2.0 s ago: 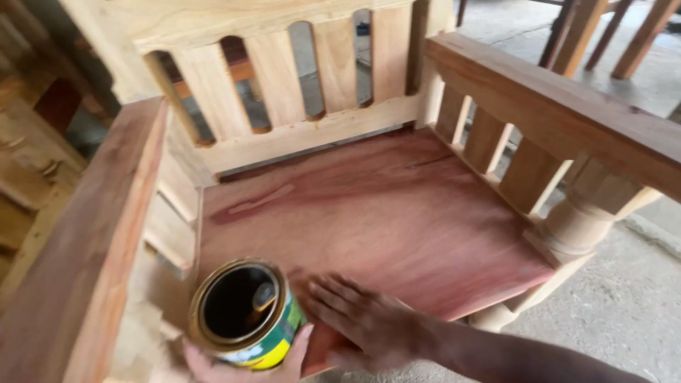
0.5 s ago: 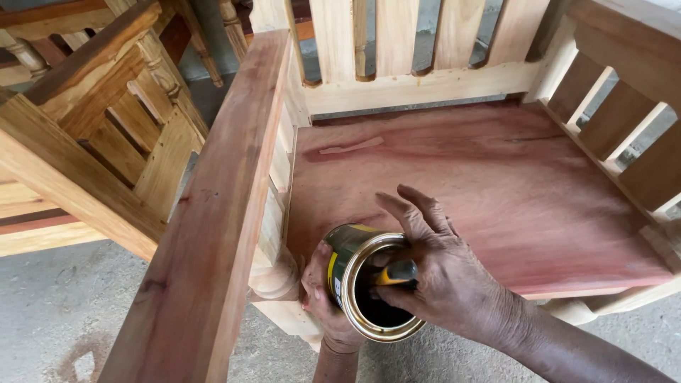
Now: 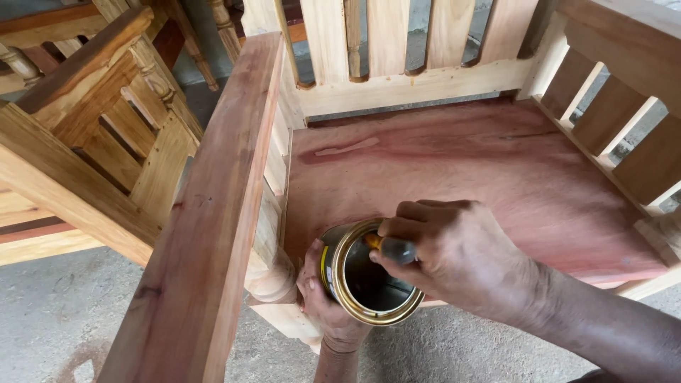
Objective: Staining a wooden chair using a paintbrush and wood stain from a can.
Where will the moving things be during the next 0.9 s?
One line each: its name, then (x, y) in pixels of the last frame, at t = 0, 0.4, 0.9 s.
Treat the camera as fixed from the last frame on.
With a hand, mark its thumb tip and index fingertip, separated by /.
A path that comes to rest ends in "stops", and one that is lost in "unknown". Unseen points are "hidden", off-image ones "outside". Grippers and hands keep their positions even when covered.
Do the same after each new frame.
green and yellow wood stain can: (368, 272) (374, 271) (386, 272)
paintbrush with yellow and black handle: (379, 246) (382, 244) (443, 226)
left hand: (384, 275)/(315, 266) (399, 275)/(324, 259) (402, 283)/(327, 268)
right hand: (383, 267)/(391, 252) (386, 261)/(391, 246) (415, 244)/(420, 224)

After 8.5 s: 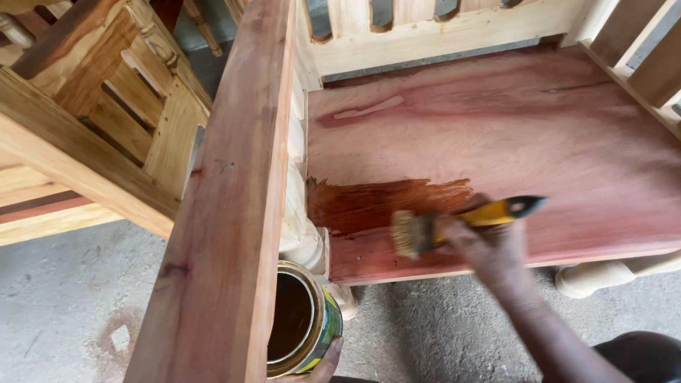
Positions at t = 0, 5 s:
paintbrush with yellow and black handle: (464, 221) (534, 323)
right hand: (445, 221)/(450, 212) (503, 293)/(523, 291)

